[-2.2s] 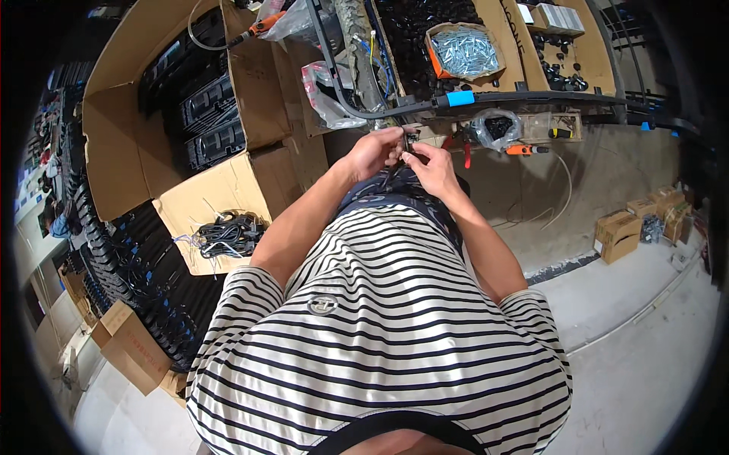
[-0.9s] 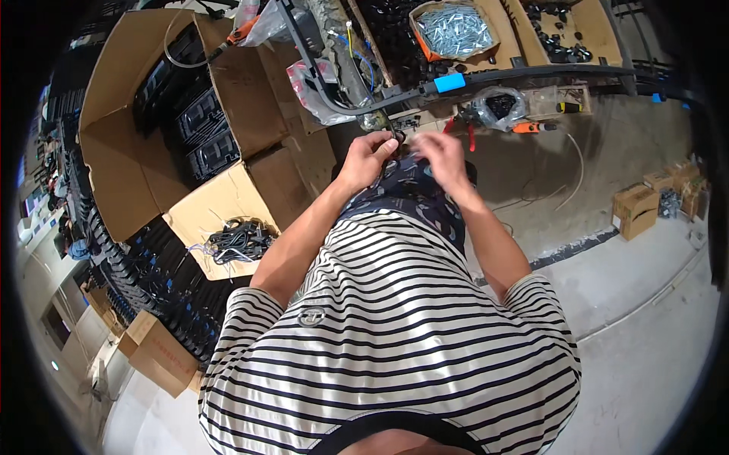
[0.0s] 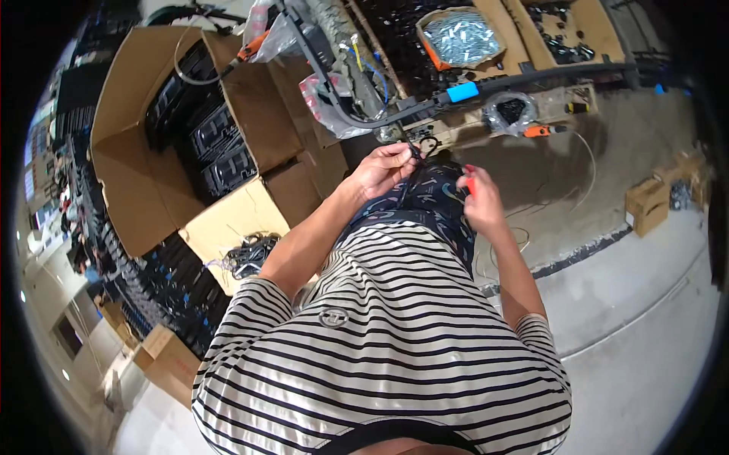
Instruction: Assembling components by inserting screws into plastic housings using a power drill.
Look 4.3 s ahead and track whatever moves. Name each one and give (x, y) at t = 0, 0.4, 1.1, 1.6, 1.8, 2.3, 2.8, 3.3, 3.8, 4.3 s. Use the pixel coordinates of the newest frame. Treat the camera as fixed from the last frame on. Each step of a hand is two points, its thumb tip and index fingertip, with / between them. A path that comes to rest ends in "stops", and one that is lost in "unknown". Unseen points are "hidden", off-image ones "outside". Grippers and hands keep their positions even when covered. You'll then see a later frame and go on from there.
black power cord: (417, 151) (422, 144) (418, 143) (390, 121) (391, 121) (404, 132) (405, 132) (405, 137) (409, 150) (411, 148)
red-handled pliers: (467, 177) (447, 168) (444, 178) (421, 150) (417, 149) (427, 164) (437, 163) stops
left hand: (407, 151)/(418, 148) (411, 148)/(418, 143) (411, 145)/(419, 141) (391, 128)/(385, 114) (392, 127)/(386, 115) (405, 135)/(403, 123) (408, 134)/(398, 127) (414, 142)/(396, 125) (414, 142)/(399, 122) (415, 137)/(403, 125)
right hand: (470, 189)/(465, 173) (458, 193)/(461, 173) (457, 209)/(468, 173) (433, 181)/(446, 150) (420, 179)/(437, 149) (426, 188)/(444, 163) (442, 186)/(447, 155) (449, 174)/(434, 156) (450, 187)/(430, 178) (449, 188)/(433, 176)

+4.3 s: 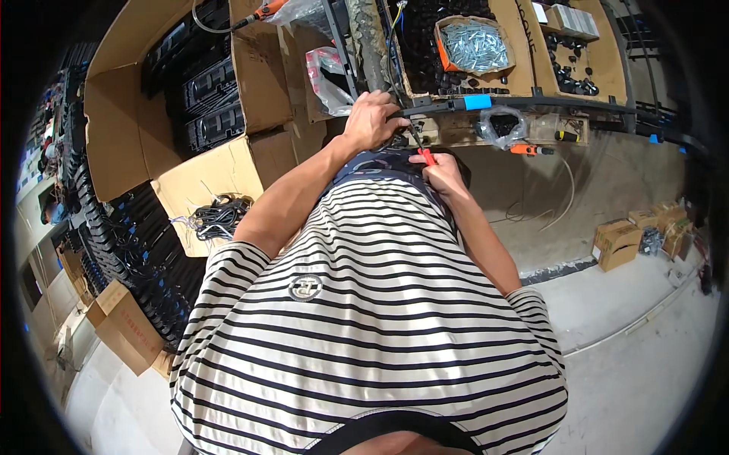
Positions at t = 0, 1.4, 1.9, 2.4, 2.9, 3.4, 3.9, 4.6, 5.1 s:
red-handled pliers: (423, 151) hidden (445, 135) stops
black vented plastic housing: (214, 126) (222, 132) (160, 115) (250, 75) (351, 36) (370, 30) (371, 23) stops
orange pneumatic screwdriver: (525, 149) (525, 149) (525, 149) (521, 150) (548, 173) (541, 190) (482, 160) (478, 120) outside
left hand: (406, 125)/(397, 111) (206, 112)/(208, 116) (163, 134)/(167, 127) (203, 77)/(216, 69) (312, 10)/(310, 8) (335, 3)/(320, 1) (362, 90)/(360, 91) (365, 85)/(367, 89) (323, 53)/(332, 61)
right hand: (428, 181)/(415, 167) (471, 219)/(468, 219) (514, 178)/(512, 176) (514, 149)/(515, 150) (549, 169)/(544, 168) (561, 182)/(555, 179) (508, 162)/(510, 161) (526, 147)/(523, 148) outside

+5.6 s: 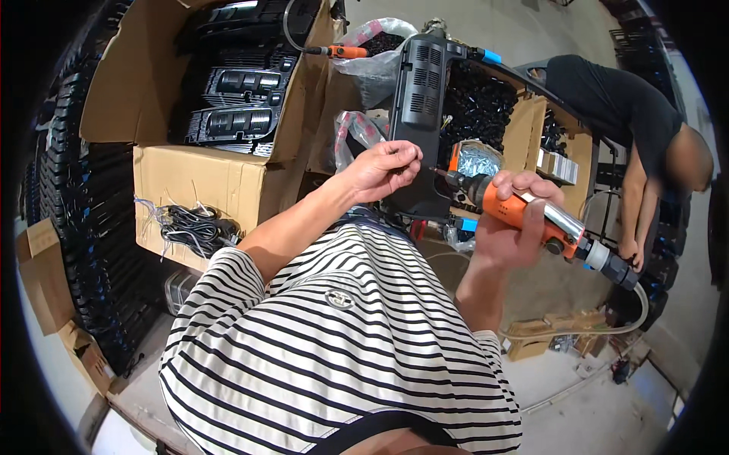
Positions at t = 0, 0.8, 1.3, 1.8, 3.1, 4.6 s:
black vented plastic housing: (419, 123) (419, 123) (417, 124) (416, 122) (415, 110) (418, 105)
orange pneumatic screwdriver: (531, 213) (479, 128) (453, 95) (446, 93) (452, 98) (527, 47)
handful of small black screws: (399, 169) hidden hidden hidden (379, 131) hidden
left hand: (411, 147)/(421, 153) (397, 127)/(394, 144) (405, 139)/(380, 143) (405, 141)/(381, 144) (386, 111)/(392, 117) (406, 86)/(382, 82)
right hand: (542, 209)/(539, 186) (482, 110)/(479, 103) (441, 81)/(444, 80) (431, 81)/(436, 79) (439, 87)/(439, 84) (525, 35)/(522, 36)

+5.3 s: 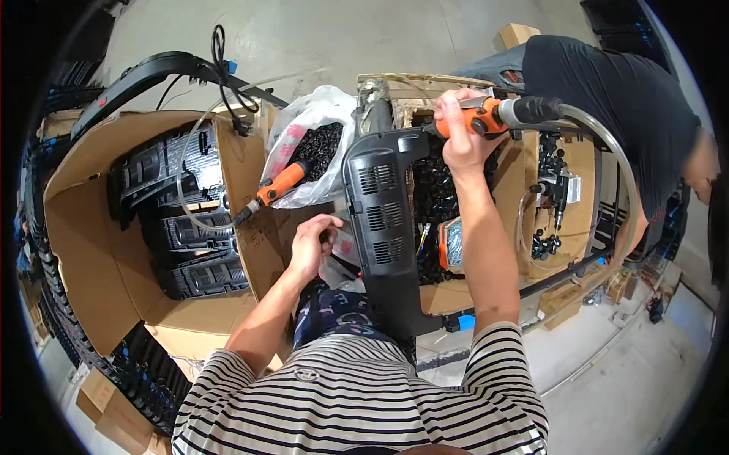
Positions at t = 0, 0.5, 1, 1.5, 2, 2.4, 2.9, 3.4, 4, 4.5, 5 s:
orange pneumatic screwdriver: (478, 117) (474, 120) (503, 218) (489, 225) (465, 148) (427, 124) (418, 120) (437, 156) (437, 250) (414, 218) (370, 203)
handful of small black screws: (325, 235) (341, 229) (360, 222) (364, 226) (334, 238) (331, 264) (333, 261) hidden hidden (342, 234) hidden
left hand: (334, 219)/(333, 231) (333, 231)/(339, 230) (371, 198)/(379, 196) (371, 198)/(382, 201) (334, 215)/(348, 222) (327, 249)/(337, 247) (332, 242)/(343, 241) (330, 230)/(340, 226) (353, 228)/(362, 224) (342, 210)/(356, 214) (323, 237)/(334, 236)
right hand: (447, 99)/(456, 98) (442, 102)/(451, 101) (500, 199)/(491, 182) (498, 205)/(479, 190) (451, 113)/(451, 114) (396, 99)/(404, 100) (384, 103)/(391, 105) (417, 129)/(416, 124) (446, 232)/(427, 216) (403, 193)/(394, 183) (338, 188)/(347, 180)

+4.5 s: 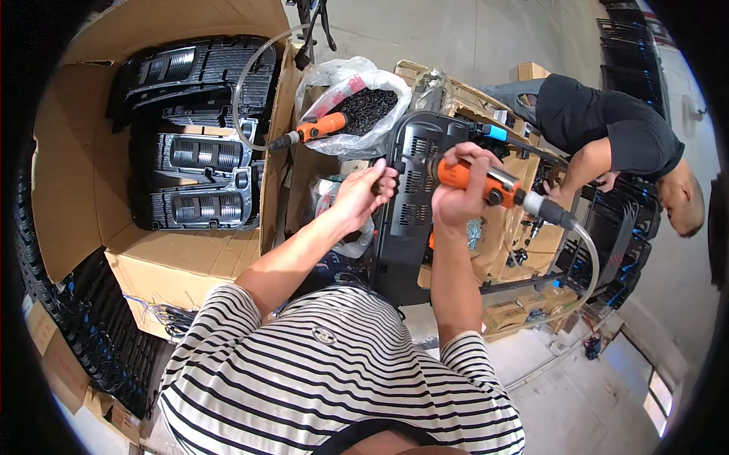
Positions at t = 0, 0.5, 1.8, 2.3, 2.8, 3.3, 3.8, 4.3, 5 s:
orange pneumatic screwdriver: (484, 182) (450, 161) (490, 358) (482, 350) (464, 336) (477, 340) (473, 344) (459, 325) (462, 332)
handful of small black screws: (377, 188) hidden hidden (393, 332) hidden hidden hidden hidden hidden
left hand: (385, 166)/(396, 173) (344, 189)/(355, 191) (422, 312)/(425, 310) (402, 320)/(408, 322) (392, 321)/(394, 324) (413, 299)/(415, 284) (410, 294)/(414, 275) (411, 295)/(416, 278) (400, 333)/(407, 329)
right hand: (482, 161)/(476, 152) (426, 140)/(434, 137) (503, 357)/(495, 344) (483, 342)/(484, 336) (455, 327)/(461, 323) (476, 331)/(478, 327) (473, 335)/(473, 329) (446, 317)/(453, 313) (453, 321)/(455, 318)

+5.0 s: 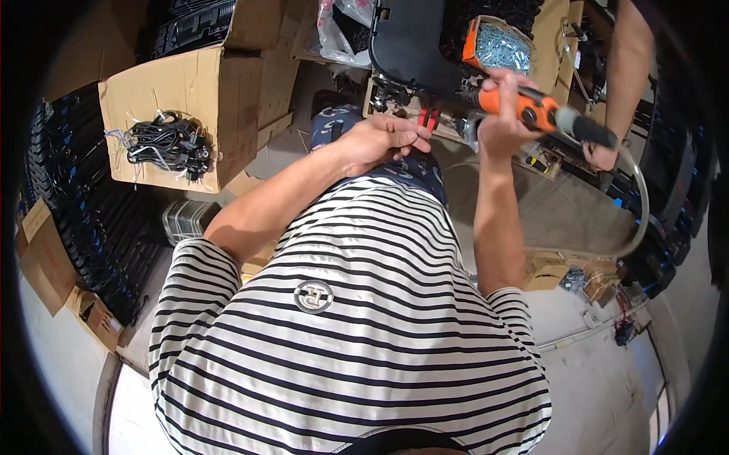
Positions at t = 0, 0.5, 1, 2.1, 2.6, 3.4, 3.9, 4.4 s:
orange pneumatic screwdriver: (522, 107) (553, 192) (550, 190) (491, 97) (466, 97) (470, 88) (461, 83) (503, 145)
handful of small black screws: hidden (406, 128) hidden hidden hidden hidden hidden (361, 90)
left hand: (415, 132)/(428, 134) (420, 103)/(435, 111) (422, 121)/(431, 129) (358, 109)/(365, 113) (352, 110)/(364, 112) (370, 110)/(382, 114) (359, 111)/(371, 109) (365, 62)/(388, 62)
right hand: (502, 75)/(505, 71) (577, 193)/(562, 157) (573, 194)/(554, 154) (469, 68)/(471, 59) (442, 75)/(450, 62) (441, 65)/(444, 61) (433, 60)/(438, 55) (522, 136)/(513, 93)

